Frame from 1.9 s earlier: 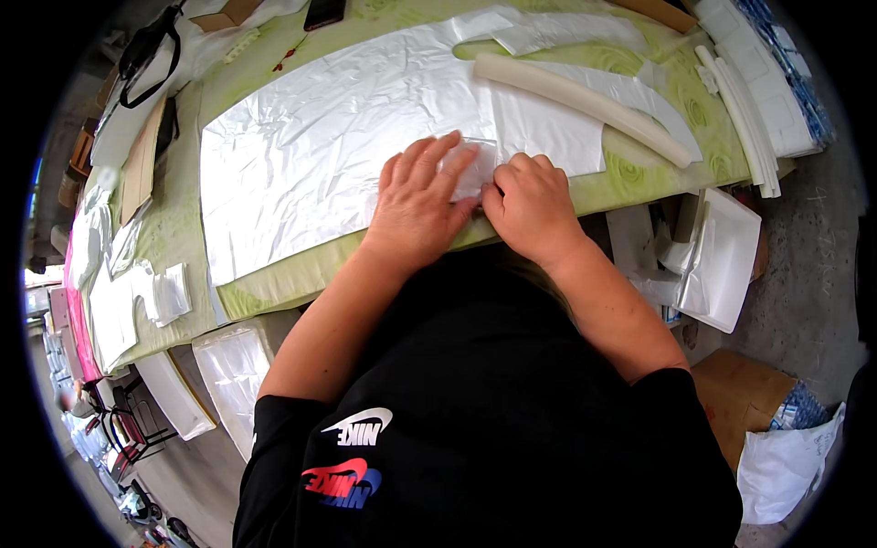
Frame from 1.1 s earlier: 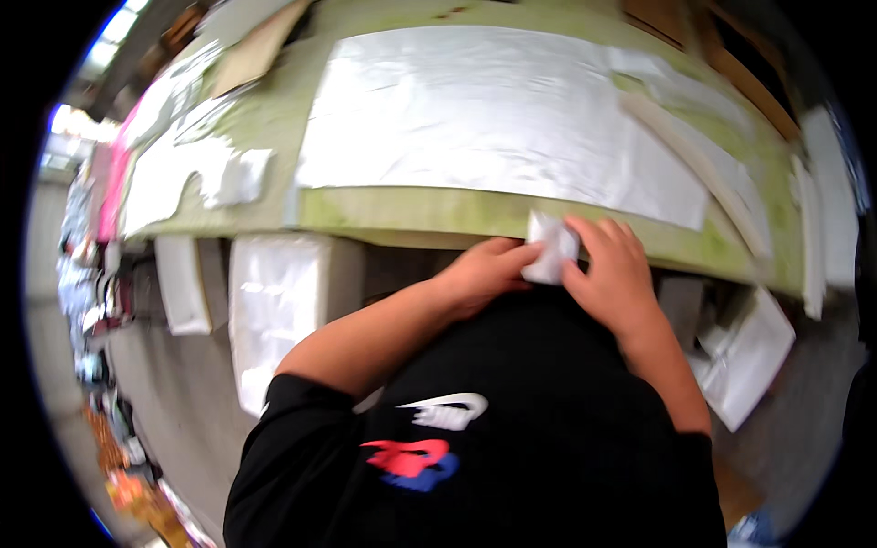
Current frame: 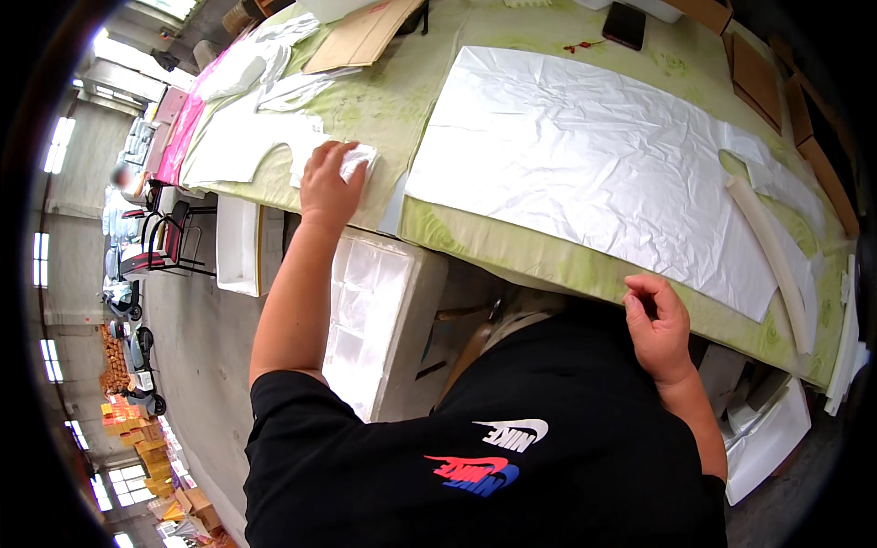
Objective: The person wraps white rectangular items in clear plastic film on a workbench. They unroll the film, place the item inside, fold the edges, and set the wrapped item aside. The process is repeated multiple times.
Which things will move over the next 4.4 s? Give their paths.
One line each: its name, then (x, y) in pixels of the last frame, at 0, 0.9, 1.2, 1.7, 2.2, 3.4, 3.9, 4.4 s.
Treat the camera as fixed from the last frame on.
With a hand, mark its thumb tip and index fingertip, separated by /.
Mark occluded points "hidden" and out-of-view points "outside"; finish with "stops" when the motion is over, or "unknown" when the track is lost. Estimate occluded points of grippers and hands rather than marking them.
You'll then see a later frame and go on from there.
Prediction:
white foam tube: (778, 258) (765, 250) (752, 262) (707, 239) (707, 239) (707, 239) (707, 239) (701, 232)
thin white plastic apron: (603, 162) (603, 162) (603, 162) (603, 162) (602, 176) (658, 195) (582, 178) (601, 174)
left hand: (362, 167)/(353, 143) (348, 167)/(333, 144) (398, 172)/(391, 139) (649, 263)/(678, 238) (736, 300)/(740, 280) (769, 200)/(759, 179) (576, 114)/(581, 82) (666, 215)/(680, 165)
right hand: (629, 300)/(628, 283) (778, 295)/(791, 272) (744, 305)/(760, 268) (725, 267)/(743, 238) (732, 353)/(738, 343) (768, 265)/(786, 238) (770, 266)/(777, 252) (748, 275)/(757, 261)

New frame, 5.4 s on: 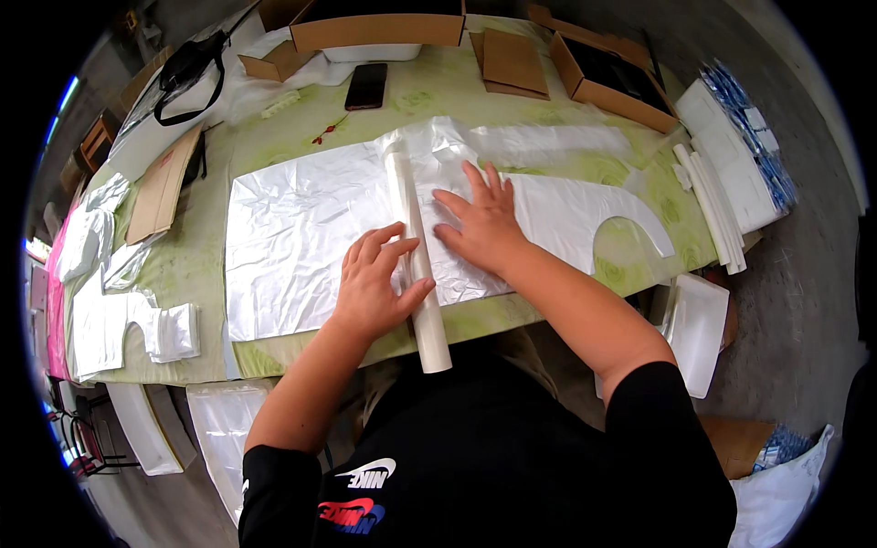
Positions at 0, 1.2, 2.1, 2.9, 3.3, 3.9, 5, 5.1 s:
white foam tube: (415, 252) (411, 251) (355, 266) (242, 272) (230, 273) (413, 260) (442, 260) (442, 257)
thin white plastic apron: (397, 230) (397, 224) (356, 232) (248, 251) (233, 244) (400, 235) (425, 228) (425, 226)
left hand: (422, 283)/(413, 243) (418, 284)/(419, 244) (349, 232)/(370, 215) (259, 282)/(235, 237) (240, 274)/(219, 232) (417, 240)/(389, 198) (454, 287)/(424, 227) (457, 294)/(426, 231)
right hand: (439, 230)/(441, 195) (470, 200)/(476, 161) (348, 326)/(335, 324) (402, 369)/(391, 368) (413, 365)/(403, 362) (421, 339)/(424, 263) (443, 349)/(449, 279) (447, 347)/(449, 282)

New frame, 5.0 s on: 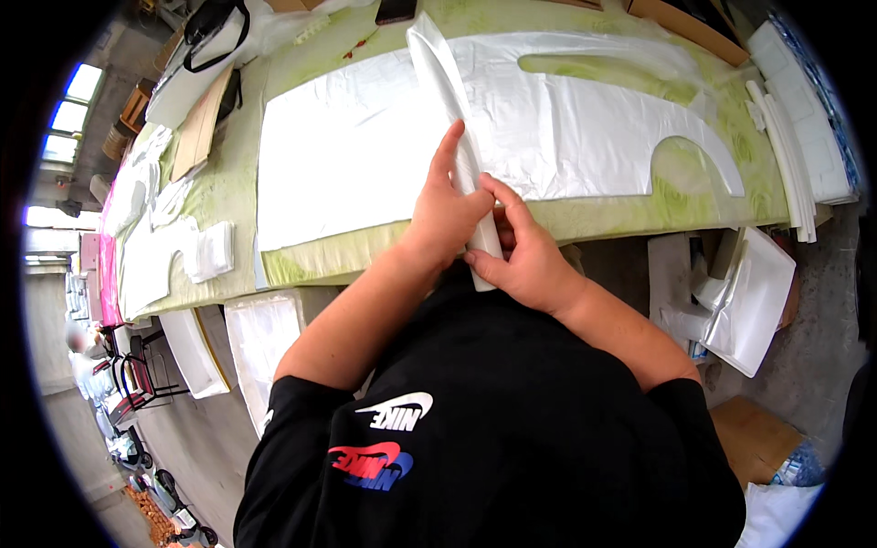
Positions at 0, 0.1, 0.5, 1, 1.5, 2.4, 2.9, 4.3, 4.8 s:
white foam tube: (463, 158) (463, 156) (487, 173) (500, 180) (569, 245) (559, 183) (570, 95) stops
thin white plastic apron: (455, 130) (455, 129) (482, 163) (492, 168) (500, 160) (492, 161) (494, 162) (488, 143) (490, 143)
left hand: (487, 194)/(457, 131) (489, 201)/(458, 135) (465, 92)/(454, 70) (436, 76)/(430, 84) (433, 84)/(424, 82) (492, 273)/(515, 199) (489, 258)/(523, 215) (478, 192)/(457, 139) (508, 209)/(495, 148)
right hand: (468, 260)/(482, 184) (472, 258)/(482, 188) (516, 268)/(522, 195) (545, 289)/(544, 215) (618, 370)/(629, 294) (626, 280)/(639, 240) (623, 147)/(629, 112) (506, 160)/(514, 163) (510, 173)/(519, 147)

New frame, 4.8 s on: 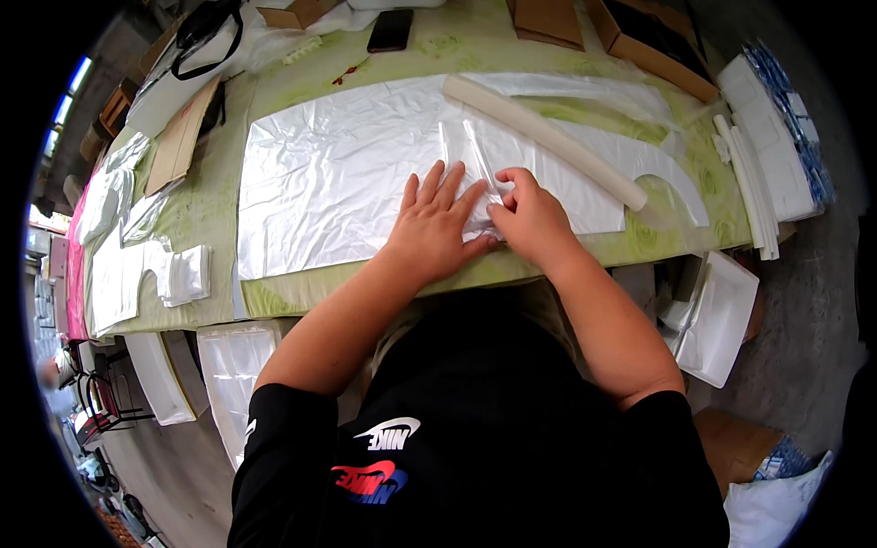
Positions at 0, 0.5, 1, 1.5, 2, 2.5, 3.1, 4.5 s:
white foam tube: (551, 136) (551, 136) (551, 136) (551, 136) (551, 136) (551, 136) (551, 136) (533, 181)
thin white plastic apron: (471, 178) (493, 236) (491, 216) (489, 204) (490, 206) (401, 317) (194, 272) (194, 272)
left hand: (489, 243)/(479, 184) (461, 292)/(481, 229) (460, 229)/(461, 221) (473, 220)/(471, 189) (474, 293)/(475, 254) (391, 309)/(401, 297) (186, 264)/(170, 244) (554, 223)/(575, 190)
right hand: (493, 209)/(501, 184) (525, 272)/(506, 242) (512, 234)/(513, 226) (509, 221)/(518, 216) (508, 222)/(502, 184) (487, 286)/(475, 261) (493, 284)/(482, 270) (553, 268)/(568, 231)

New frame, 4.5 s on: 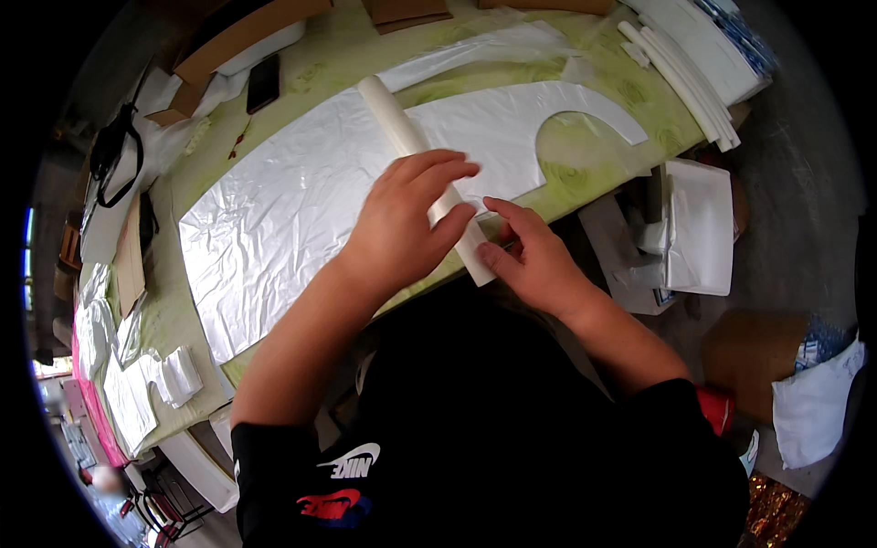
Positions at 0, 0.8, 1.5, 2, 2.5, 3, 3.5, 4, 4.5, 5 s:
white foam tube: (426, 175) (415, 182) (415, 182) (415, 182) (415, 182) (415, 182) (415, 182) (415, 182) (415, 182) (400, 186)
thin white plastic apron: (356, 192) (361, 194) (362, 190) (364, 184) (363, 185) (363, 184) (373, 178) (398, 174) (357, 204) (352, 200)
left hand: (457, 211)/(465, 169) (505, 175)/(496, 168) (499, 174)/(497, 170) (496, 172)/(494, 171) (497, 170)/(496, 170) (491, 160)/(488, 161) (516, 125)/(497, 110) (364, 97)/(360, 89) (316, 198)/(294, 167) (379, 204)/(365, 155)
right hand: (481, 254)/(487, 208) (532, 234)/(532, 210) (524, 227)/(522, 203) (514, 219)/(511, 195) (525, 191)/(525, 170) (526, 181)/(527, 167) (531, 123)/(524, 84) (560, 109)/(579, 82) (559, 109)/(567, 87) (433, 247)/(415, 220)

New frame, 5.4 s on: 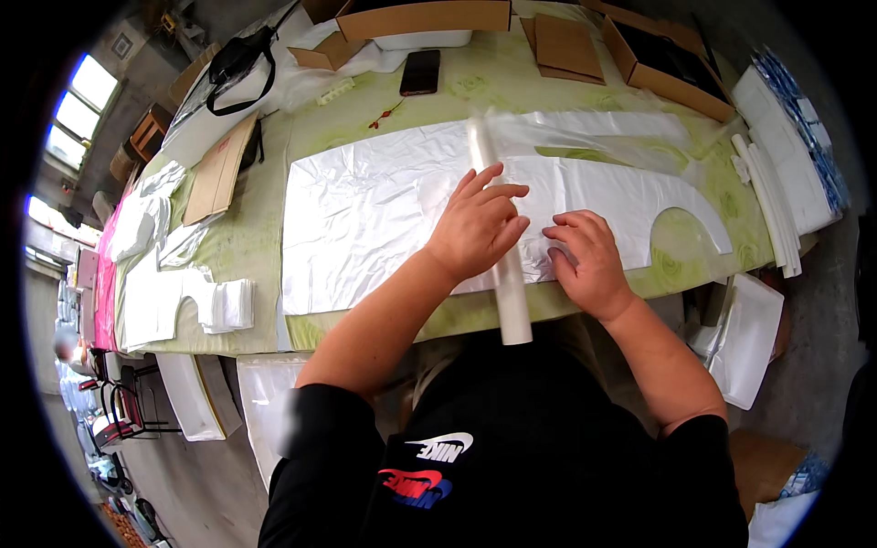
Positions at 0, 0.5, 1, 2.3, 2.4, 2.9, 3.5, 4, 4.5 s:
white foam tube: (502, 227) (461, 236) (468, 234) (426, 236) (413, 238) (304, 249) (369, 226) (511, 245) (529, 258)
thin white plastic apron: (473, 205) (447, 216) (455, 207) (415, 213) (402, 214) (302, 229) (358, 204) (504, 232) (519, 238)
left hand: (518, 225)/(513, 214) (476, 261)/(480, 226) (476, 261)/(483, 228) (430, 229)/(447, 219) (411, 234)/(415, 223) (316, 246)/(285, 210) (372, 206)/(326, 178) (493, 174)/(471, 144) (460, 162)/(458, 144)
right hand: (552, 254)/(548, 233) (502, 162)/(514, 138) (619, 167)/(621, 162) (412, 297)/(402, 290) (416, 307)/(404, 301) (451, 338)/(443, 334) (450, 322)/(436, 281) (536, 316)/(535, 248) (562, 331)/(566, 261)

